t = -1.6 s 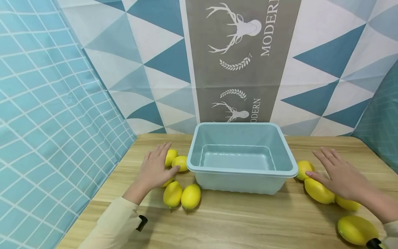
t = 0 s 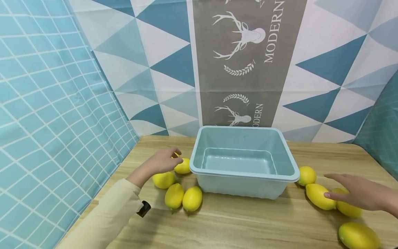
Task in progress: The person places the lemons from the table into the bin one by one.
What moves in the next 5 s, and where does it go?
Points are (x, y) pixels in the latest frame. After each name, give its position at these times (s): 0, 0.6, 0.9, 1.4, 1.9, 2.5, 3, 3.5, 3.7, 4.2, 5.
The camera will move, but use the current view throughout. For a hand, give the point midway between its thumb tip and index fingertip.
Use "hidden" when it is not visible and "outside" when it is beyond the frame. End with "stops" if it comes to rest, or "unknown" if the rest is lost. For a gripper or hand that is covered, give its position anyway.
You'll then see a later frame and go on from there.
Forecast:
yellow lemon with greenish tip: (359, 237) (359, 237) (359, 237) (359, 237) (359, 237) (359, 237) (359, 237) (359, 237) (359, 237) (359, 237) (351, 232)
left hand: (177, 159) (180, 147) (183, 142) (187, 138) (192, 139) (195, 139) (196, 141) (196, 142) stops
right hand: (325, 186) (327, 184) (329, 185) (326, 188) (334, 197) (339, 204) (344, 220) (347, 236) (349, 243) (347, 245) (342, 236)

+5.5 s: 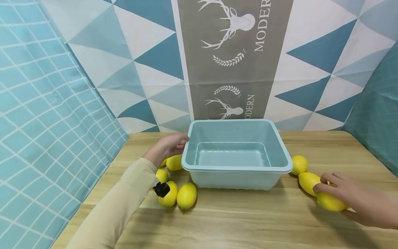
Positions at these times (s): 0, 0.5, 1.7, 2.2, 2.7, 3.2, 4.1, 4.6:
yellow lemon with greenish tip: (333, 201) (326, 183) (315, 160) (312, 151) (308, 147) (301, 140) (286, 131) (275, 127)
right hand: (329, 207) (324, 189) (313, 166) (309, 157) (306, 154) (299, 148) (283, 137) (272, 134)

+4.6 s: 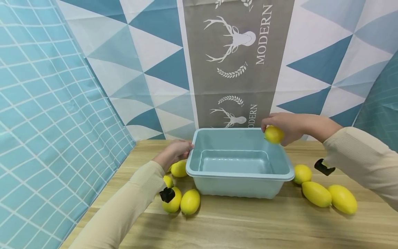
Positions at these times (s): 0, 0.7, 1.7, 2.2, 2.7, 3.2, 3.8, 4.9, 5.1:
yellow lemon with greenish tip: (275, 134) (263, 131) (248, 132) (241, 133) (237, 140) (240, 153) (247, 166) (244, 162) (244, 162)
right hand: (272, 140) (260, 137) (245, 136) (237, 138) (233, 146) (238, 158) (240, 162) (256, 140) (266, 140)

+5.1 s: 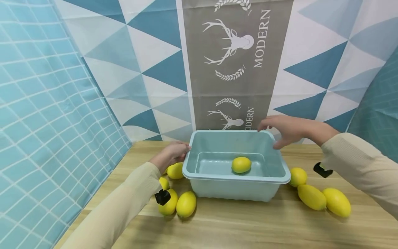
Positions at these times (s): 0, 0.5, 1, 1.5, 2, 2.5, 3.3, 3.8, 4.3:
right hand: (263, 143) (293, 148) (317, 162) (329, 174) (332, 184) (328, 191) (325, 197) (330, 196) (327, 199)

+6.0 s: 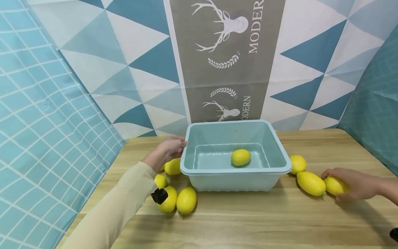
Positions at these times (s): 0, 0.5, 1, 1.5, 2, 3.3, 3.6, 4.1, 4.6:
yellow lemon: (336, 185) (335, 181) (335, 170) (330, 161) (319, 153) (300, 135) (296, 131) (286, 122) (274, 117)
right hand: (329, 192) (331, 187) (330, 174) (324, 165) (314, 159) (296, 141) (291, 137) (281, 128) (270, 123)

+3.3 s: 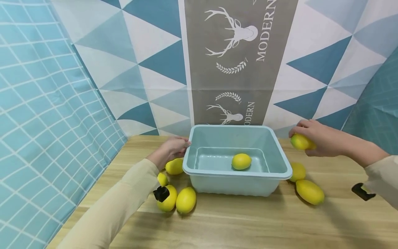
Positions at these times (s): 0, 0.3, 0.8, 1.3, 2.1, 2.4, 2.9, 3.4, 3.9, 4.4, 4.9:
yellow lemon: (302, 142) (298, 138) (290, 129) (279, 123) (259, 115) (254, 118) (249, 122) (244, 131) (246, 140) stops
right hand: (298, 147) (294, 143) (285, 134) (274, 128) (253, 120) (249, 122) (244, 127) (240, 136) (245, 144) stops

